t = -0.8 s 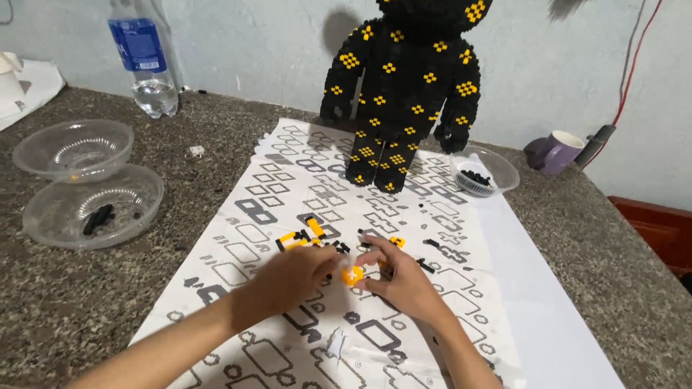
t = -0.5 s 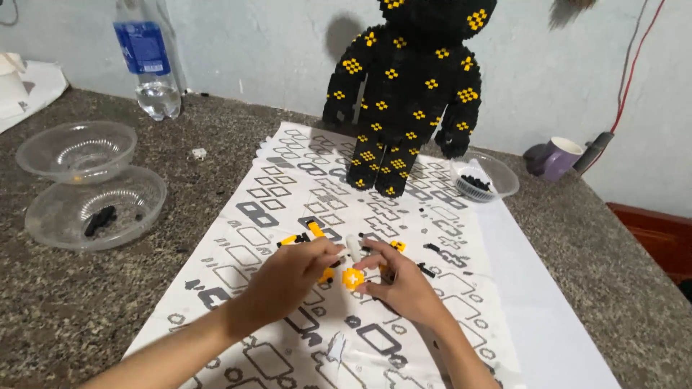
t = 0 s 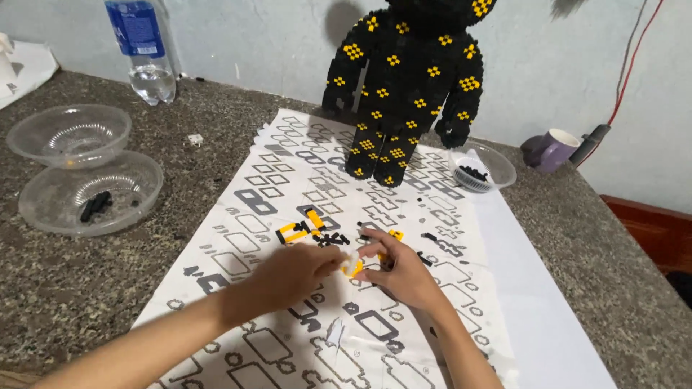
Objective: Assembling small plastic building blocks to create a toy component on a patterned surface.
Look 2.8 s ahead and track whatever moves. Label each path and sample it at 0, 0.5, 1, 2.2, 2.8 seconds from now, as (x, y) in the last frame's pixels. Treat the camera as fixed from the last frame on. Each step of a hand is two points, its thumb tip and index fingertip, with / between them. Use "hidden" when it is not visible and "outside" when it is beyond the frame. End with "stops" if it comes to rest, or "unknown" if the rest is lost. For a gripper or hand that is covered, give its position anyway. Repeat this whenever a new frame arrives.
small white plastic hammer tool: (350, 263) (360, 236) (357, 247) (355, 256) (350, 244)
left hand: (334, 261)/(335, 267) (344, 238)/(347, 246) (327, 255)/(335, 257) (348, 256)/(347, 274) (322, 248)/(344, 247)

